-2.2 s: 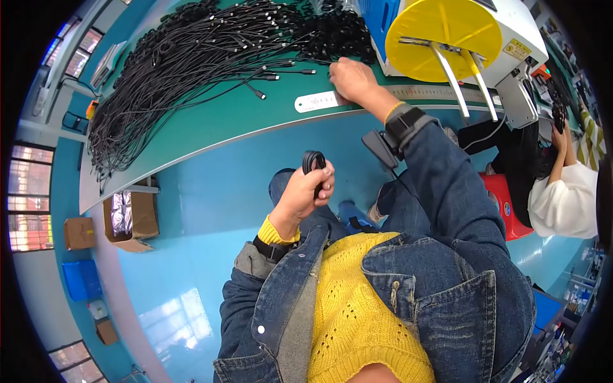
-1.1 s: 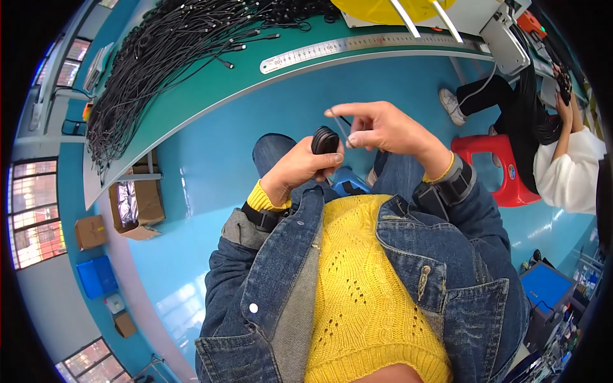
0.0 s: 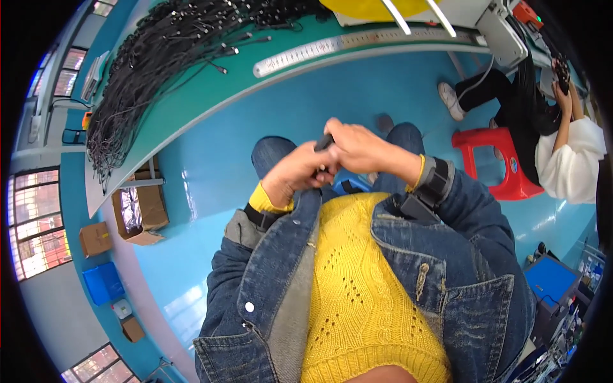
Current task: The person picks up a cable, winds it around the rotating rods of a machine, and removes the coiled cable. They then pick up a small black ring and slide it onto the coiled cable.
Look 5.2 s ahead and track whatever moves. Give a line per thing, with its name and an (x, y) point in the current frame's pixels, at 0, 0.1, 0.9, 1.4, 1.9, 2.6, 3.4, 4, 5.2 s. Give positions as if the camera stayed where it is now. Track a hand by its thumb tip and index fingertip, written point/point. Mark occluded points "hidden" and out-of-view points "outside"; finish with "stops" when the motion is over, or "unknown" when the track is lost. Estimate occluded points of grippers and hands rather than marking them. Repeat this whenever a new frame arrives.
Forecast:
black cable: (324, 149) (330, 153) (137, 30) hidden hidden hidden hidden hidden hidden
black cable: hidden hidden hidden (192, 91) (262, 75) outside outside (388, 4) (413, 11)
left hand: (338, 159)/(337, 165) (346, 166)/(342, 168) (133, 44)/(143, 42) (203, 82)/(199, 80) (286, 74)/(291, 67) outside outside (367, 25)/(366, 13) (413, 21)/outside
right hand: (332, 147)/(335, 140) (333, 152)/(338, 143) (362, 163)/(368, 165) (358, 157)/(362, 157) (406, 90)/(414, 63) (421, 11)/(429, 16) (408, 122)/(409, 123) (398, 132)/(398, 132) (409, 34)/outside

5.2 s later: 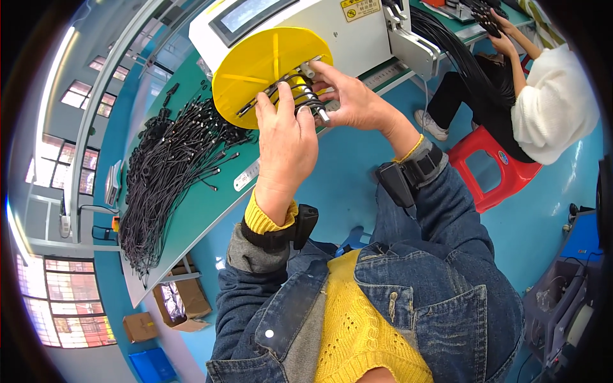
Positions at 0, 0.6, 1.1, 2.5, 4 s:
black cable: (305, 98) (311, 105) (331, 127) (312, 228) (291, 218)
left hand: (304, 111)/(281, 87) (309, 115)/(292, 96) (330, 143)/(316, 133) (320, 227)/(324, 229) (301, 216)/(304, 216)
right hand: (312, 119)/(310, 64) (308, 113)/(315, 91) (326, 133)/(334, 116) (313, 220)/(311, 211) (306, 218)/(310, 221)

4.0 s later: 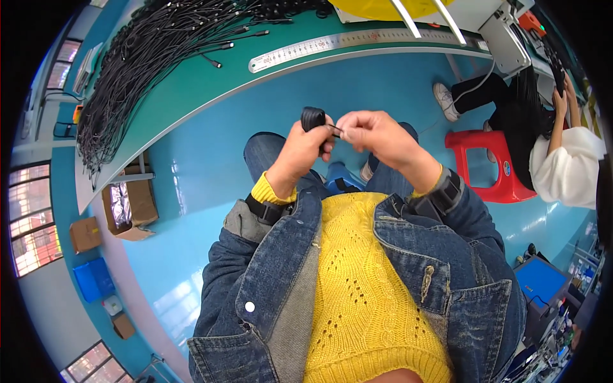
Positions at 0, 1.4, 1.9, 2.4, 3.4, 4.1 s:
black cable: (314, 125) (327, 151) (340, 154) hidden hidden hidden
black cable: hidden hidden hidden hidden (167, 76) (133, 64)
left hand: (329, 127)/(331, 129) (327, 124)/(343, 147) (337, 147)/(353, 147) (349, 147)/(343, 143) (194, 60)/(186, 62) (135, 48)/(139, 38)
right hand: (341, 131)/(342, 138) (330, 143)/(341, 139) (344, 141)/(345, 138) (324, 132)/(341, 128) (351, 160)/(358, 160) (365, 157)/(367, 154)

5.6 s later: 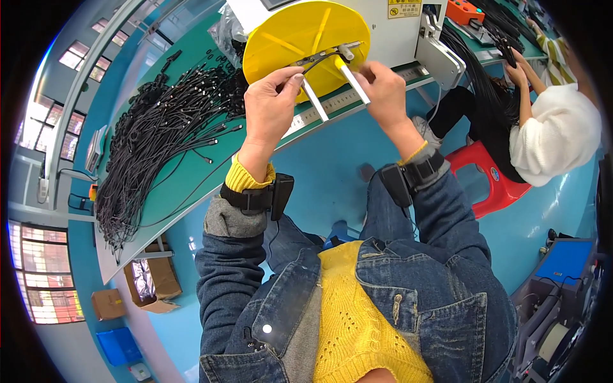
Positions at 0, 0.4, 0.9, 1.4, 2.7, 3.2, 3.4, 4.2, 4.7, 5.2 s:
black cable: (280, 87) (277, 95) (304, 86) (329, 90) (335, 84) (336, 85) (340, 90) (336, 172) (312, 209) (320, 221)
left hand: (299, 78)/(299, 71) (295, 83)/(296, 75) (299, 103)/(298, 84) (306, 120)/(302, 97) (332, 100)/(316, 70) (333, 96)/(313, 66) (336, 99)/(325, 81) (337, 180)/(325, 174) (321, 203)/(327, 215) (333, 215)/(333, 224)
right hand: (354, 73)/(359, 73) (375, 159)/(376, 158) (376, 176)/(376, 178) (375, 175)/(375, 177) (359, 99)/(364, 80) (350, 101)/(344, 59) (346, 104)/(358, 71) (344, 166)/(346, 154) (317, 198)/(318, 188) (323, 208)/(324, 198)

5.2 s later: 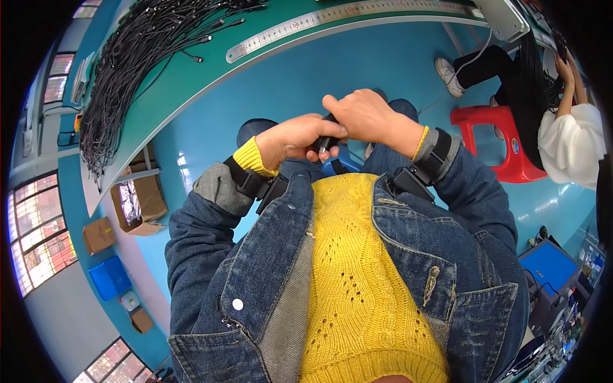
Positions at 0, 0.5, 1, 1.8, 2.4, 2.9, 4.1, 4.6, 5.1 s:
black cable: (328, 136) (324, 137) (313, 139) (258, 140) (268, 133) (267, 137) hidden (217, 57) (277, 101)
small black ring: hidden hidden hidden hidden hidden hidden hidden (270, 12) (301, 96)
left hand: (346, 130)/(343, 142) (338, 134)/(341, 147) (329, 144)/(327, 151) (270, 135)/(269, 141) (282, 128)/(281, 134) (280, 133)/(280, 139) unknown
right hand: (333, 120)/(336, 110) (332, 128)/(325, 126) (321, 130)/(311, 128) outside outside outside (263, 8)/(265, 6) (266, 4)/(269, 4) (304, 88)/(305, 98)

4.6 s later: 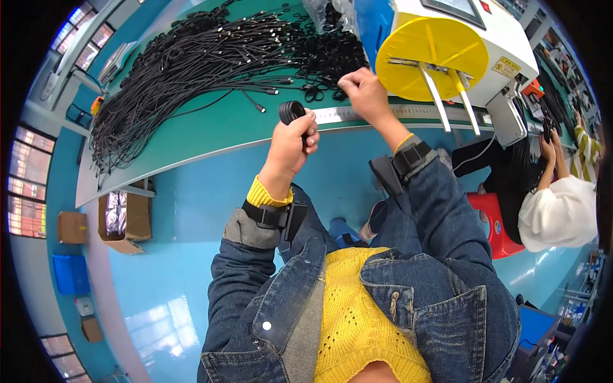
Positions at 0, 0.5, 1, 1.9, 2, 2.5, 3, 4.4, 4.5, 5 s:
black cable: (294, 120) (333, 177) (356, 196) (354, 193) (328, 167) (199, 53) hidden hidden hidden hidden
black cable: hidden hidden hidden hidden hidden hidden (217, 73) (477, 267) (366, 187) (400, 80)
small black ring: (339, 93) (353, 178) (383, 196) hidden hidden hidden hidden hidden hidden hidden
left hand: (313, 118)/(313, 124) (347, 177)/(346, 179) (373, 209)/(367, 210) (368, 221)/(363, 212) (365, 217)/(358, 212) (204, 51)/(209, 54) (223, 69)/(220, 71) (460, 248)/(473, 237) (463, 212)/(473, 204) (416, 87)/(417, 78)
right hand: (339, 84)/(340, 84) (357, 172)/(356, 180) (383, 205)/(377, 197) (342, 193)/(355, 183) (339, 197)/(353, 188) (373, 217)/(377, 219) (372, 221)/(375, 223) (489, 179)/(494, 165) (490, 157)/(489, 146) (462, 104)/(464, 97)

